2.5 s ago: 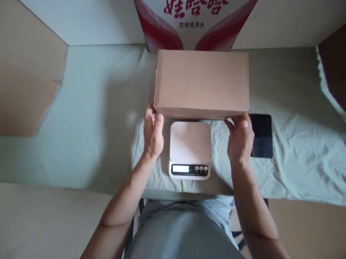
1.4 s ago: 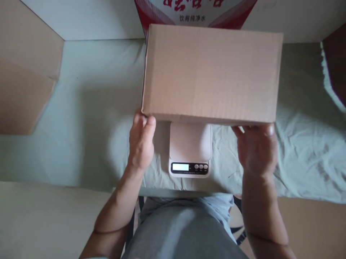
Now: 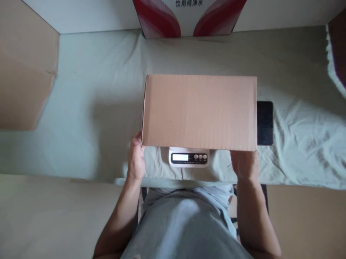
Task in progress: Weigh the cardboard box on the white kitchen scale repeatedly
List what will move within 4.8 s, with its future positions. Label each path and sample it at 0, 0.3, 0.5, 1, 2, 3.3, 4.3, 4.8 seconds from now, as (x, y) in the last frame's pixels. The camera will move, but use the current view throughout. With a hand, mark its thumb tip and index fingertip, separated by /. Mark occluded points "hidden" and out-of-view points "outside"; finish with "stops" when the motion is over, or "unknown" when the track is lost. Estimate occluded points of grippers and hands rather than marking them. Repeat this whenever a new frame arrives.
brown cardboard box: (200, 112) (201, 110) (219, 64) (199, 71) (197, 71) (202, 115) (208, 99) (198, 65)
left hand: (135, 141)/(146, 131) (140, 148)/(152, 134) (143, 131)/(150, 110) (152, 105)/(154, 92) (148, 101)/(159, 92) (140, 152)/(144, 133) (141, 154)/(144, 126) (149, 105)/(151, 90)
right hand: (256, 139)/(240, 127) (274, 153)/(254, 130) (297, 135)/(271, 114) (249, 103)/(233, 90) (248, 97)/(228, 89) (266, 160)/(247, 134) (282, 158)/(255, 130) (254, 106)/(234, 92)

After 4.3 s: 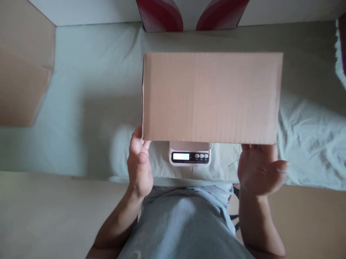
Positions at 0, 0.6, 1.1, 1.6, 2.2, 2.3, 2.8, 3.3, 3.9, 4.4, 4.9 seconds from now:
brown cardboard box: (211, 97) (201, 61) (198, 70) (199, 66) (206, 101) (203, 110) (201, 113) (201, 113) (224, 44) (200, 70) (199, 73)
left hand: (141, 154)/(144, 124) (149, 103)/(151, 87) (137, 104)/(143, 94) (148, 97)/(159, 86) (143, 155)/(149, 137) (144, 159)/(152, 146) (138, 146)/(142, 129) (141, 152)/(141, 136) (140, 116)/(133, 89) (154, 103)/(156, 92) (159, 108)/(157, 91)
right hand: (288, 160)/(260, 130) (260, 105)/(238, 90) (250, 105)/(233, 95) (249, 97)/(233, 86) (271, 163)/(250, 134) (266, 167)/(248, 137) (261, 153)/(242, 132) (267, 154)/(252, 131) (313, 122)/(280, 90) (247, 103)/(232, 91) (238, 110)/(228, 96)

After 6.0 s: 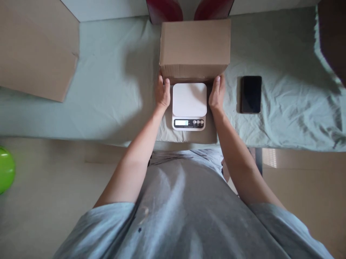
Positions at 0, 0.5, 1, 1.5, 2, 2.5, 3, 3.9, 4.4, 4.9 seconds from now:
brown cardboard box: (195, 50) (195, 50) (206, 32) (198, 73) (198, 76) (206, 45) (197, 52) (197, 64) (197, 72) (197, 79)
left hand: (167, 80)/(164, 70) (158, 74)/(158, 66) (145, 65)/(160, 55) (147, 98)/(157, 83) (147, 97)/(158, 88) (151, 50)/(160, 35) (151, 58)/(161, 47) unknown
right hand: (220, 76)/(219, 66) (237, 68)/(225, 61) (271, 46)/(239, 36) (249, 88)/(225, 77) (244, 93)/(223, 85) (269, 40)/(248, 23) (243, 50)/(228, 38) unknown

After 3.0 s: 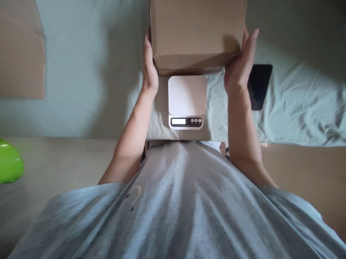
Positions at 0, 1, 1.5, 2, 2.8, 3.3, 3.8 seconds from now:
brown cardboard box: (197, 35) (196, 58) (195, 73) (197, 71) (202, 56) (197, 46) (194, 41)

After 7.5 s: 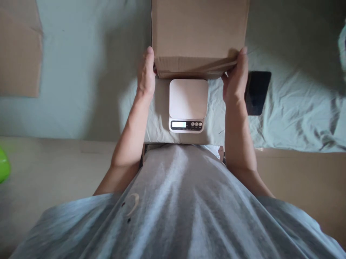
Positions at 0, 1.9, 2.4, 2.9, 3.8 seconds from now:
brown cardboard box: (199, 37) (206, 64) (204, 38) (200, 40) (214, 50)
left hand: (149, 51)/(155, 45) (150, 100)/(150, 85) (151, 50)/(155, 40) (140, 60)/(148, 62) (148, 81)/(151, 67)

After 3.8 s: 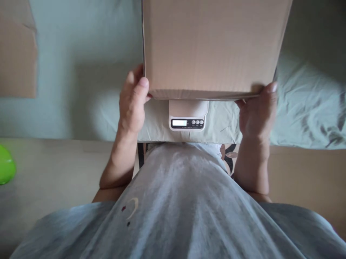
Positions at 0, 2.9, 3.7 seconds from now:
brown cardboard box: (213, 46) (199, 37) (205, 48)
right hand: (275, 83)/(250, 76) (247, 58)/(235, 58) (261, 92)/(241, 79)

